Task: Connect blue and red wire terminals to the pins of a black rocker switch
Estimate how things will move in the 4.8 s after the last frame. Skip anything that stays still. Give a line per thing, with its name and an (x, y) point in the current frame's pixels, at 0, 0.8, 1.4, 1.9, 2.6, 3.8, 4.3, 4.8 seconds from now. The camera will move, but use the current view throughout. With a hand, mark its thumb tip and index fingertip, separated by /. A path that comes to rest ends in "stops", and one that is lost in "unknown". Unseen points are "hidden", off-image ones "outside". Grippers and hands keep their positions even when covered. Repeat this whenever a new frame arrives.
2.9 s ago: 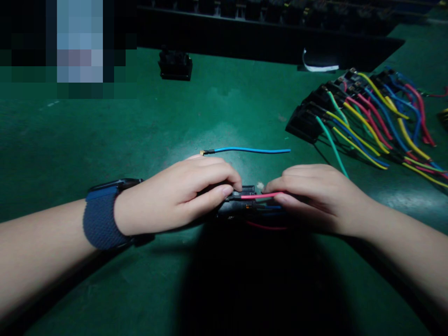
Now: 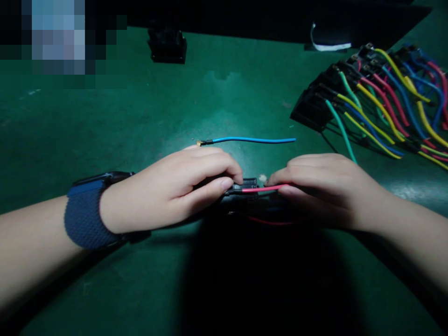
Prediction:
left hand: (236, 185)/(241, 188) (234, 185)/(241, 188) (234, 185)/(241, 188) (235, 185)/(242, 188) (232, 185)/(242, 188) (234, 185)/(241, 186) (239, 208)/(246, 187) (238, 214)/(251, 189)
right hand: (278, 196)/(271, 196) (276, 195)/(270, 195) (276, 196)/(270, 194) (276, 195)/(270, 193) (278, 192)/(270, 193) (268, 209)/(269, 199) (268, 215)/(269, 208) (272, 226)/(247, 210)

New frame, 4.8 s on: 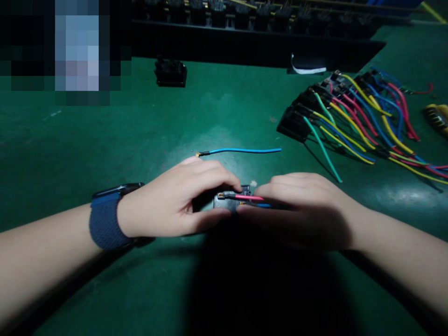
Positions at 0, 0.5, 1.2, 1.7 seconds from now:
black rocker switch with red and blue wires: (232, 201) (232, 205) (260, 158) (272, 135)
blue wire with brass terminal: (239, 150) (239, 150) (239, 150) (245, 213)
left hand: (231, 215)/(241, 193) (223, 192)/(232, 190) (221, 187)/(232, 170) (213, 185)/(225, 192)
right hand: (260, 225)/(239, 212) (264, 220)/(240, 200) (295, 175)/(302, 148) (279, 170)/(270, 160)

